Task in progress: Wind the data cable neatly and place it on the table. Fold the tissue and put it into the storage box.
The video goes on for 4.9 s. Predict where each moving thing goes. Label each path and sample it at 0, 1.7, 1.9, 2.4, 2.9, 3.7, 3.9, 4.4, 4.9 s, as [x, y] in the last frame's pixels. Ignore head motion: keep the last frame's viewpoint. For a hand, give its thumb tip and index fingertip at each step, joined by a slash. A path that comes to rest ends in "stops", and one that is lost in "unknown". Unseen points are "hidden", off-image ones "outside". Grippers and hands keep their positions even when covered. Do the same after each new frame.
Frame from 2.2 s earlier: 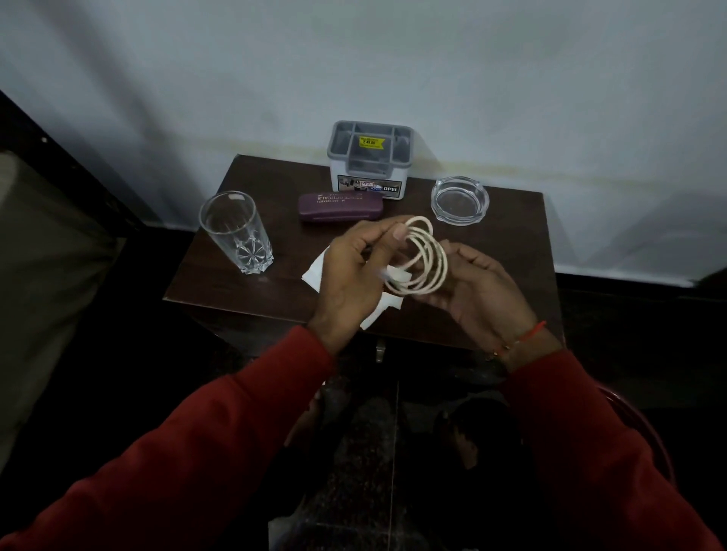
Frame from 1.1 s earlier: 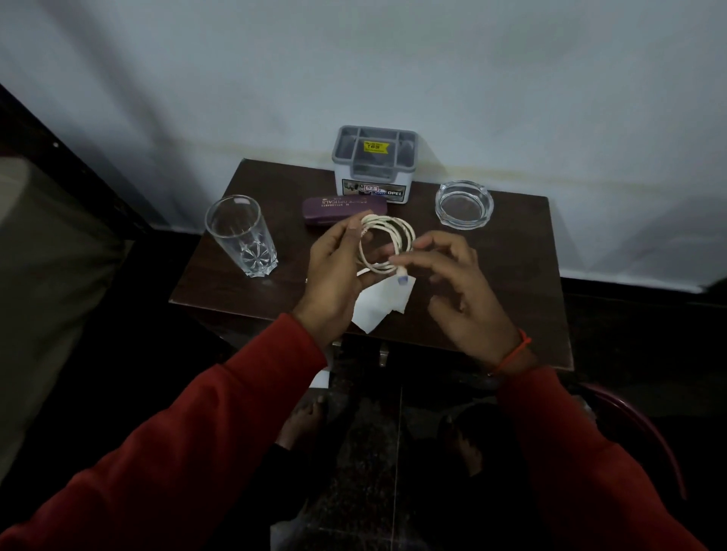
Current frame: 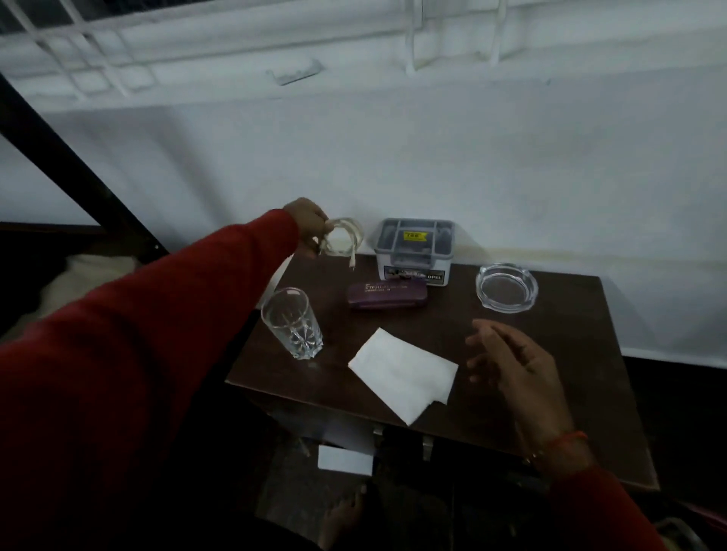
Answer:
coiled white data cable: [340, 237] [349, 261] stops
white paper tissue: [402, 374] [402, 374] [402, 374] [402, 374] [396, 386] [398, 348] [390, 355] [369, 338] [367, 356]
white paper tissue: [345, 460] [345, 460] [345, 460] [368, 496] [398, 543] [394, 372] [399, 380] [432, 316] [421, 333]
right hand: [483, 331]/[471, 322] [388, 417]/[375, 374] [386, 414]/[374, 372] [382, 409]/[374, 373] [392, 425]/[394, 352] [435, 315]/[410, 314] [415, 340]/[410, 319] [435, 323]/[431, 316] [433, 321]/[428, 307]

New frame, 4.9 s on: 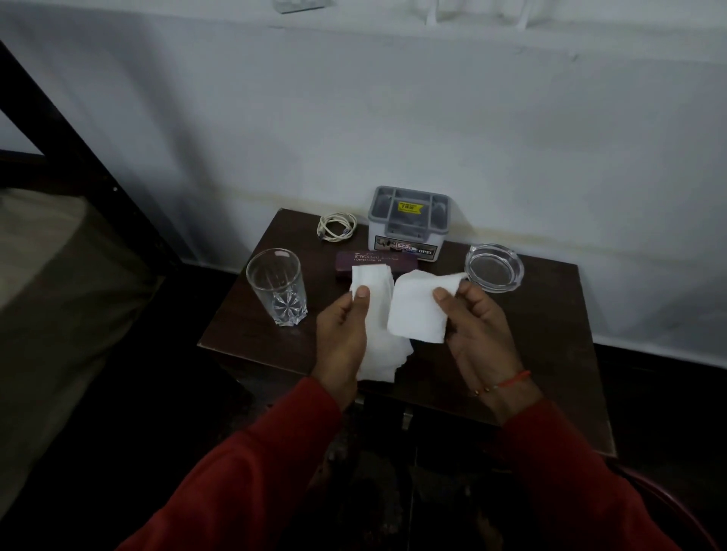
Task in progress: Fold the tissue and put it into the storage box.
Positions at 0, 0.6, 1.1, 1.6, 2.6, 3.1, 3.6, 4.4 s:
white paper tissue: [378, 324] [405, 322] [432, 317] [441, 188] [362, 204] stops
white paper tissue: [420, 306] [396, 362] [399, 377] [397, 343] [385, 342] [376, 285] [428, 216] [447, 204]
left hand: [364, 289]/[381, 293] [396, 303]/[405, 292] [418, 323]/[416, 334] [407, 306]/[412, 300] [394, 297]/[401, 296] [357, 273]/[353, 242] [354, 256]/[351, 242] [356, 258]/[365, 258]
right hand: [434, 293]/[429, 279] [415, 302]/[436, 264] [453, 297]/[450, 285] [466, 176]/[465, 167] [374, 144]/[382, 171] [387, 296]/[385, 288] [445, 221]/[453, 209] [462, 196]/[477, 163]

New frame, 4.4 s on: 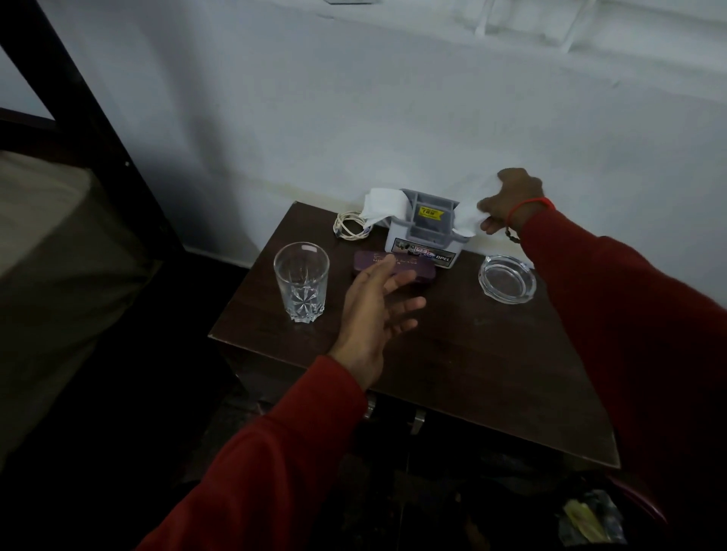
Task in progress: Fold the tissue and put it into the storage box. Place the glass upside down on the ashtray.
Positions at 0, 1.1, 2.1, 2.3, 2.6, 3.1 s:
clear drinking glass: [302, 282] [302, 282] [304, 277] [329, 285] [436, 270] [536, 252]
left hand: [392, 259]/[397, 260] [397, 259]/[406, 261] [258, 265]/[269, 266] [281, 255]/[287, 247] [373, 249]/[380, 239] [422, 258]/[424, 244]
right hand: [486, 206]/[502, 176] [456, 171]/[466, 183] [295, 301]/[313, 235] [314, 307]/[334, 247] [428, 276]/[455, 231] [522, 250]/[568, 224]

